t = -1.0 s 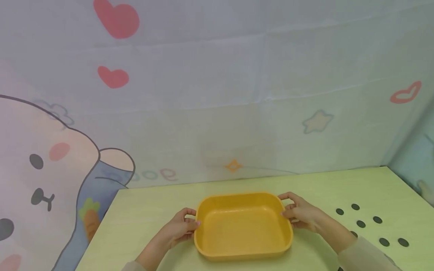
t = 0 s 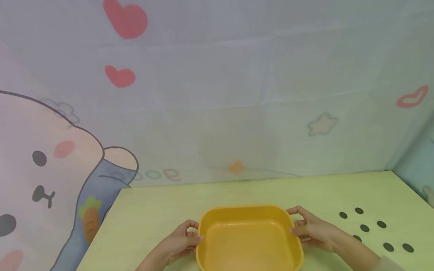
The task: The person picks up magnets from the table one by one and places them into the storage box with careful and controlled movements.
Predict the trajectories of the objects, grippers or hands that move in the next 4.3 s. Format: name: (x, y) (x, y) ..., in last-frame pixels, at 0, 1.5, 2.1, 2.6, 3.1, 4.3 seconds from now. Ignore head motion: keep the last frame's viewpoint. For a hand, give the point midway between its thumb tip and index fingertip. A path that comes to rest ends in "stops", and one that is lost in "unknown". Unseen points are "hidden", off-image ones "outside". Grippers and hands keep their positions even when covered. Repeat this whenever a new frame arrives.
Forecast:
yellow plastic storage box: (249, 242) (254, 254) (255, 257) (256, 259) stops
left hand: (203, 226) (204, 240) (205, 246) (204, 247) (204, 250) (204, 252)
right hand: (281, 216) (288, 228) (288, 232) (288, 234) unknown

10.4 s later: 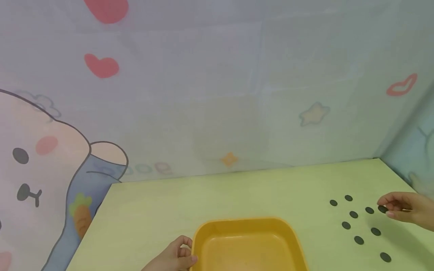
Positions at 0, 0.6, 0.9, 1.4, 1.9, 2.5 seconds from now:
round black magnet: (382, 209) (358, 201) (346, 202) (327, 201) (308, 200) (294, 194)
right hand: (369, 206) (347, 198) (336, 198) (319, 198) (301, 197) (287, 192)

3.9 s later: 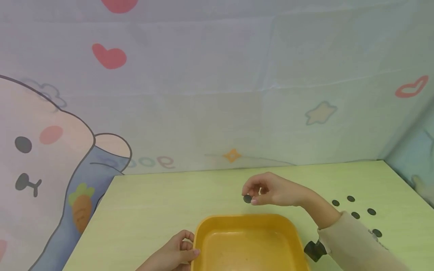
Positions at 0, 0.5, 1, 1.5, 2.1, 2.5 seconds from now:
round black magnet: (248, 199) (231, 211) (220, 221) (211, 254) stops
right hand: (244, 196) (229, 207) (218, 216) (215, 219) (239, 205) unknown

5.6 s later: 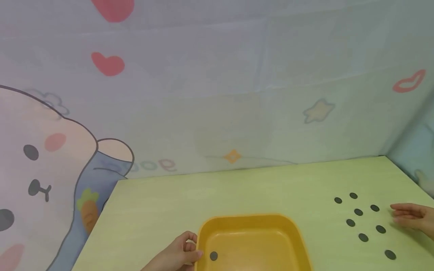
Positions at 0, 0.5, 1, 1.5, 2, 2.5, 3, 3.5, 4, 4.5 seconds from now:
round black magnet: (375, 208) (375, 208) (375, 208) (375, 208) (375, 208) (374, 209) (374, 209) (377, 209) (380, 203) (376, 196)

